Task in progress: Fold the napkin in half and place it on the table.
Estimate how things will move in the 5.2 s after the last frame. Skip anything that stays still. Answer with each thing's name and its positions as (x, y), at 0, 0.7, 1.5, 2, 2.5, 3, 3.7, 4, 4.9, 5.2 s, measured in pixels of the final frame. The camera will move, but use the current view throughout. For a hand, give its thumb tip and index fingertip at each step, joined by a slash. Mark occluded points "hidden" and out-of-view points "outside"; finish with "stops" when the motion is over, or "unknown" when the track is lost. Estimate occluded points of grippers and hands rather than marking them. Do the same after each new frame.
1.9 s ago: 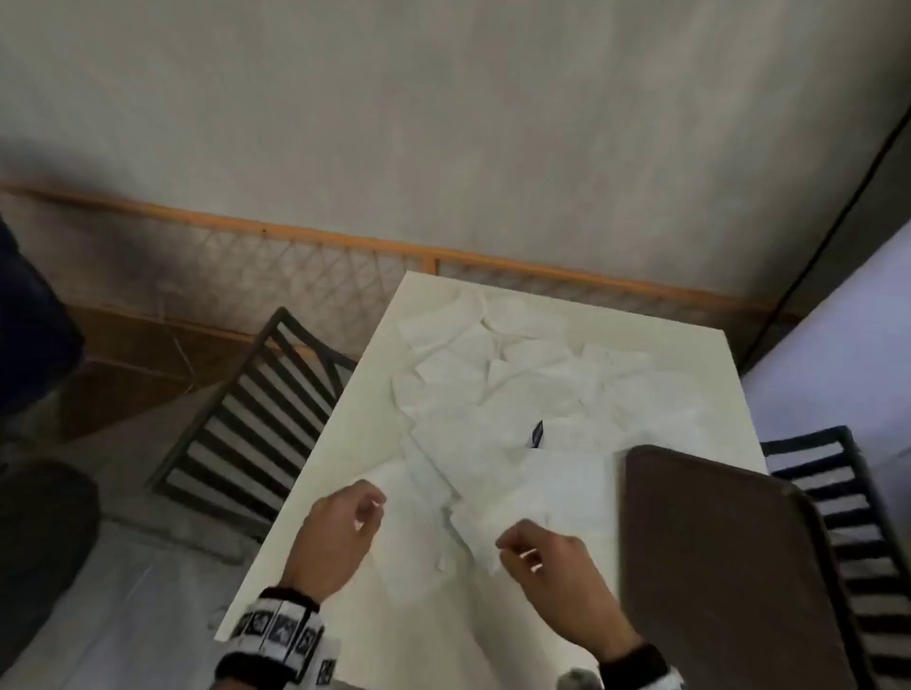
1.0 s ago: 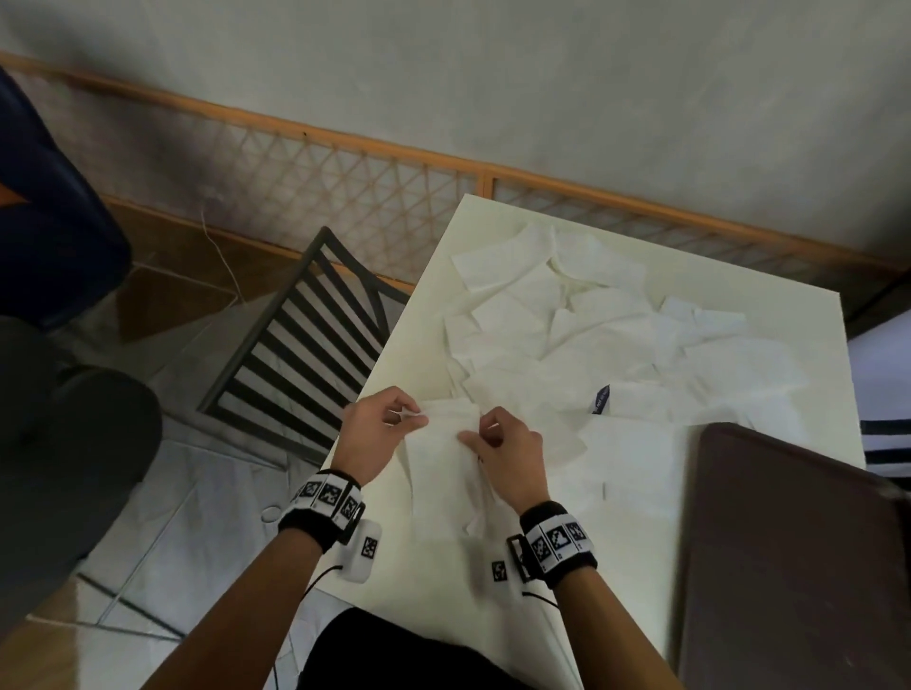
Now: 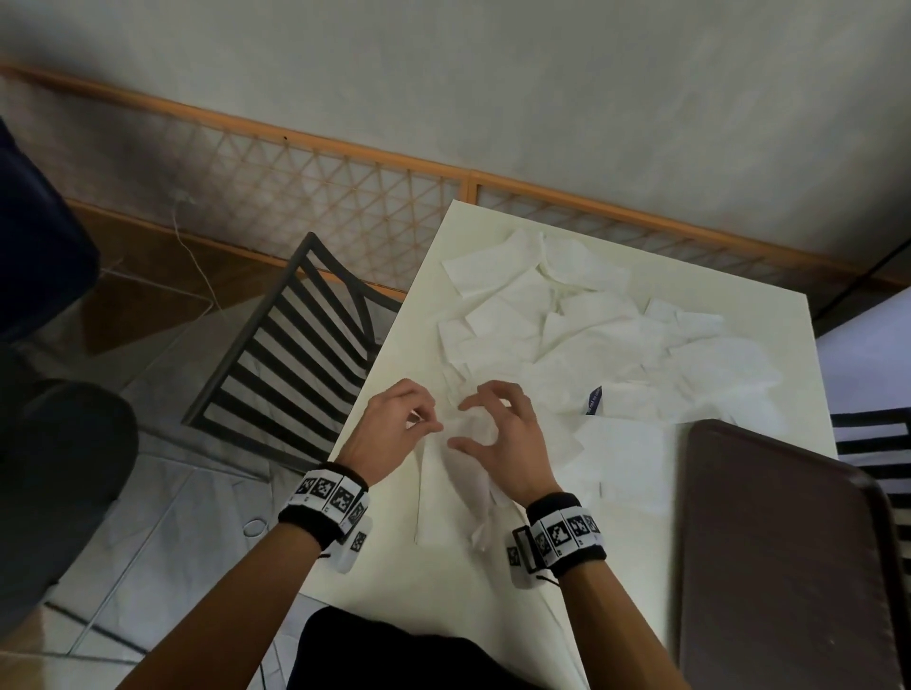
white paper napkin: (453, 477) (475, 405) (510, 435) (415, 473) (365, 459) (354, 467) stops
white paper napkin: hidden (443, 507) (443, 507) (443, 507) (443, 507) (431, 485) (462, 477) (469, 419) (425, 416) (363, 419)
left hand: (438, 428)/(432, 426) (447, 398)/(445, 394) (434, 402)/(457, 408) (423, 415)/(423, 430) (378, 465)/(365, 444) (441, 423)/(438, 411) (471, 429)/(457, 427) (452, 380)/(434, 378) (418, 381)/(436, 386) (419, 406)/(415, 400)
right hand: (451, 443)/(465, 411) (470, 412)/(472, 396) (509, 413)/(505, 414) (437, 399)/(457, 428) (445, 427)/(449, 407) (462, 428)/(478, 430) (458, 444)/(467, 412) (480, 417)/(492, 418) (493, 400)/(480, 392) (499, 405)/(482, 396)

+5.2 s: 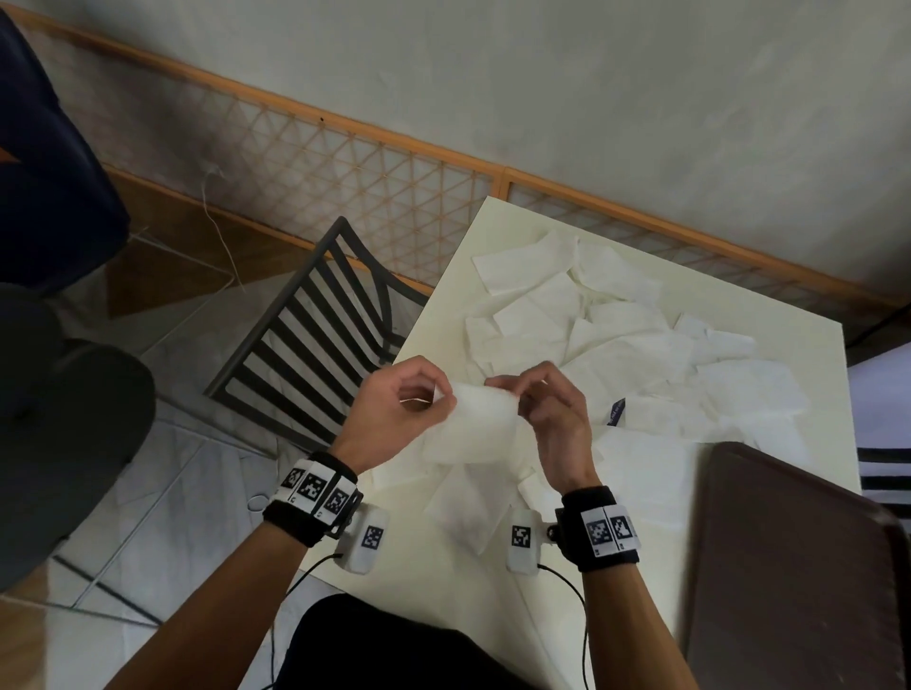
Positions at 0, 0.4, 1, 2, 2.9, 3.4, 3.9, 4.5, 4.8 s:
white paper napkin: (473, 424) (370, 415) (385, 443) hidden hidden hidden hidden hidden hidden
white paper napkin: (470, 505) (470, 505) (470, 505) (487, 410) (471, 442) (401, 434) (390, 440) stops
white paper napkin: hidden hidden hidden hidden hidden (542, 427) (542, 427) (527, 420) (530, 443)
left hand: (450, 402)/(446, 396) (405, 396)/(396, 393) (384, 458)/(374, 430) (481, 397)/(480, 393) (440, 391)/(451, 401) (396, 415)/(389, 411) (379, 460)/(374, 428) (460, 438)/(460, 424) (511, 408)/(498, 407)
right hand: (529, 409)/(513, 398) (436, 367)/(456, 398) (418, 441)/(426, 421) (495, 415)/(506, 423) (522, 403)/(513, 402) (437, 387)/(450, 404) (417, 449)/(423, 437) (543, 423)/(555, 417) (538, 414)/(551, 420)

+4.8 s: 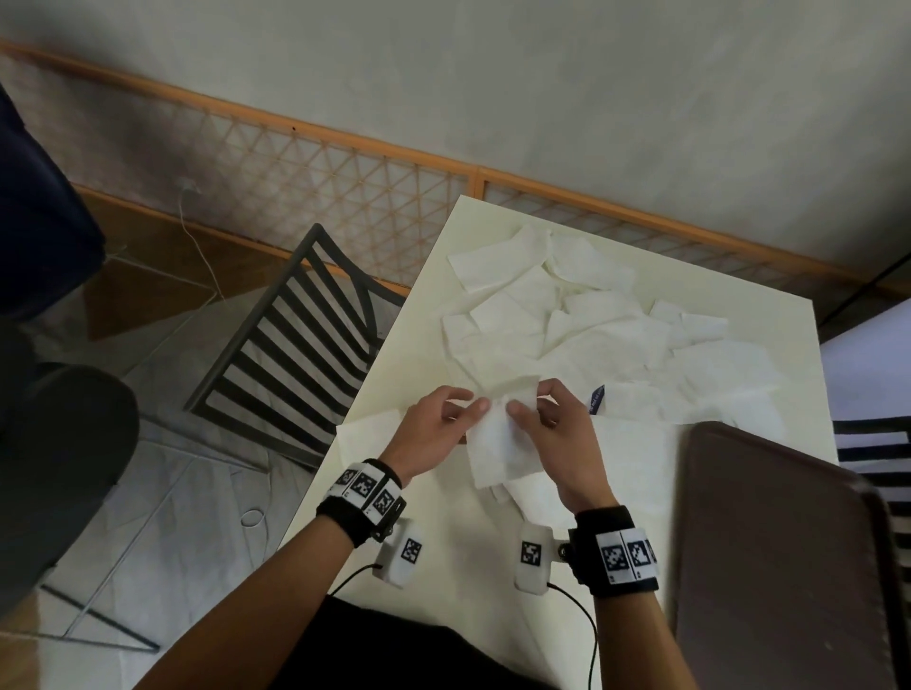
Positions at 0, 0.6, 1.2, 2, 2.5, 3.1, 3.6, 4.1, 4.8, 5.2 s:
white paper napkin: (503, 431) (492, 421) (488, 420) (382, 431) (369, 442) (350, 436) (350, 436) (350, 436) hidden hidden
white paper napkin: hidden hidden hidden hidden (509, 399) (497, 389) (476, 393) (486, 421) (434, 464) (376, 429)
left hand: (486, 400)/(475, 400) (457, 399)/(454, 333) (436, 380)/(455, 385) (369, 417)/(363, 404) (360, 466)/(348, 431) (441, 419)/(437, 410) (461, 387)/(457, 382) (430, 380)/(453, 381) (426, 404)/(431, 423) (365, 424)/(355, 417)
right hand: (513, 403)/(527, 408) (521, 422)/(502, 405) (522, 414)/(498, 393) (419, 385)/(432, 396) (400, 439)/(406, 430) (505, 378)/(517, 388) (506, 386)/(497, 389) (512, 395)/(501, 392) (434, 389)/(447, 418) (406, 409)/(423, 407)

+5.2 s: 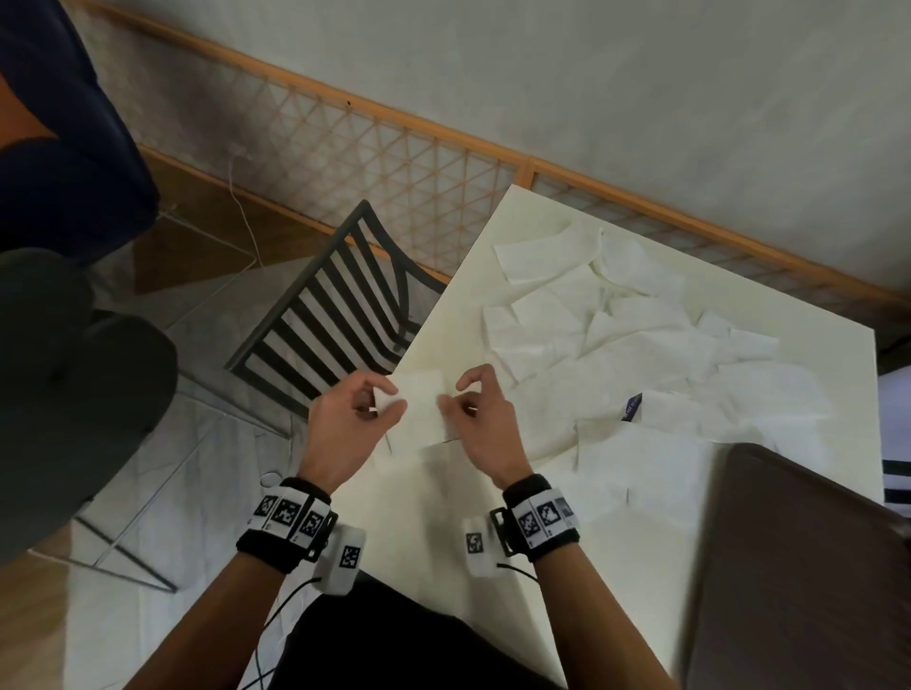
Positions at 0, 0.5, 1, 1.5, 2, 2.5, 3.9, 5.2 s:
white paper napkin: (417, 410) (409, 418) (382, 416) (382, 416) (382, 416) hidden hidden hidden
white paper napkin: (515, 341) (515, 341) (513, 323) (521, 392) (497, 394) (405, 426) (384, 414) hidden
white paper napkin: hidden hidden hidden hidden hidden (524, 348) (514, 368) (449, 430)
left hand: (404, 403)/(395, 395) (390, 442)/(383, 409) (460, 403)/(464, 385) (489, 354)/(490, 343) (493, 379)/(475, 347) (385, 451)/(386, 427) (492, 358)/(482, 367) (433, 397)/(424, 406)
right hand: (445, 393)/(461, 393) (450, 396)/(459, 392) (512, 334)/(517, 337) (550, 395)/(563, 409) (525, 392)/(547, 382) (429, 445)/(425, 436) (538, 356)/(531, 381) (480, 371)/(489, 401)

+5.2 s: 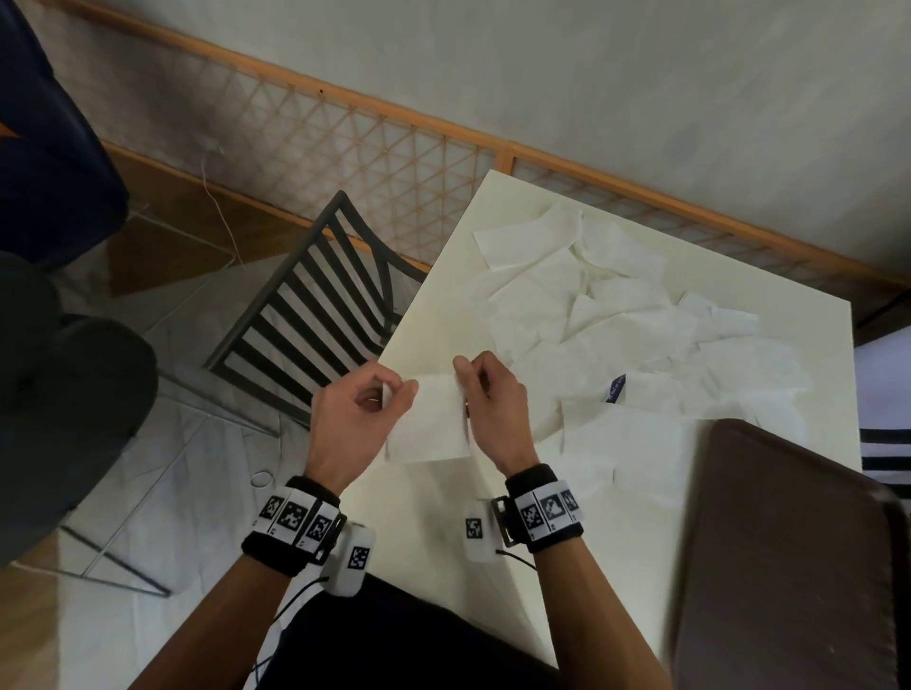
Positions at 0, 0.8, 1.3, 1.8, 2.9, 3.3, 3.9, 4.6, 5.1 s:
white paper napkin: (428, 418) (399, 423) (372, 413) (372, 413) (372, 413) (372, 413) hidden hidden hidden
white paper napkin: hidden (524, 397) (514, 393) (513, 370) (549, 409) (510, 421) (406, 407) (401, 414) (368, 414)
left hand: (413, 386)/(405, 396) (414, 441)/(408, 408) (465, 421)/(459, 392) (514, 409)/(475, 351) (479, 352)/(498, 364) (485, 364)/(473, 348) (377, 376)/(384, 371) (394, 419)/(399, 404) (478, 376)/(479, 384)
right hand: (461, 358)/(471, 388) (447, 394)/(449, 386) (530, 399)/(522, 376) (522, 358)/(533, 372) (568, 394)/(552, 384) (576, 372)/(550, 360) (452, 356)/(457, 367) (482, 410)/(518, 388) (525, 392)/(529, 405)

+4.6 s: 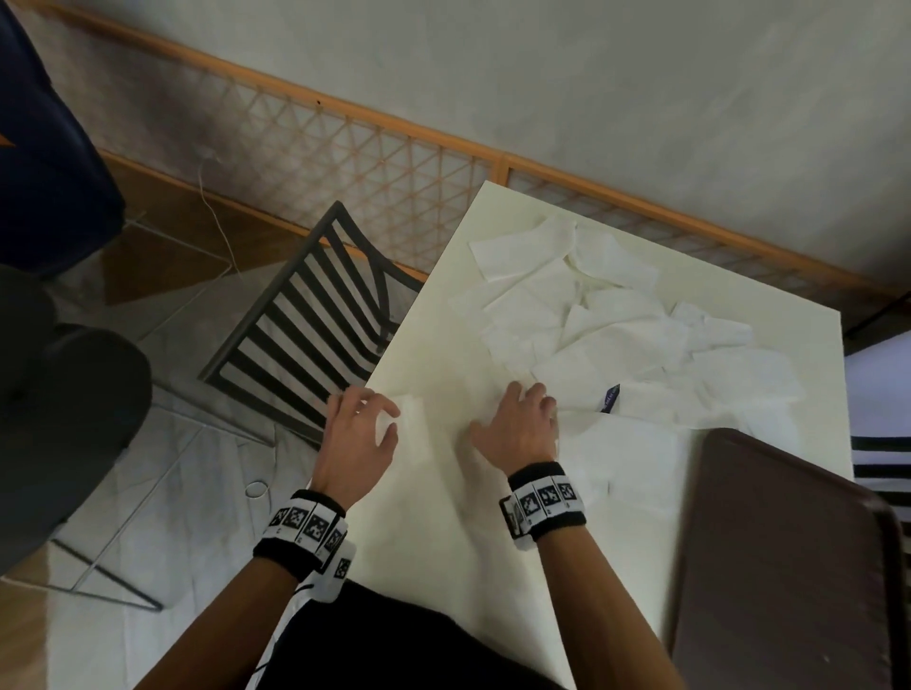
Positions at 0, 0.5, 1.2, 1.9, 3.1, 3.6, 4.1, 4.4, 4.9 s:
white paper napkin: (396, 427) (362, 429) (362, 429) (362, 429) hidden hidden hidden hidden hidden
white paper napkin: (520, 420) (509, 409) (505, 404) (503, 427) (376, 440) (390, 435) (371, 426) stops
white paper napkin: hidden hidden hidden hidden (551, 479) (551, 479) (517, 430) (531, 369) (510, 371)
left hand: (389, 431)/(393, 415) (473, 387)/(473, 395) (489, 391)/(481, 389) (455, 392)/(465, 398) (356, 442)/(355, 423) (365, 439)/(372, 412) (493, 428)/(470, 380) (514, 366)/(500, 394) (488, 372)/(487, 368)
right hand: (477, 421)/(512, 399) (519, 404)/(523, 416) (523, 398)/(520, 418) (525, 396)/(525, 402) (404, 422)/(410, 403) (472, 410)/(473, 399) (518, 398)/(533, 401) (548, 355)/(555, 360) (526, 379)/(525, 376)

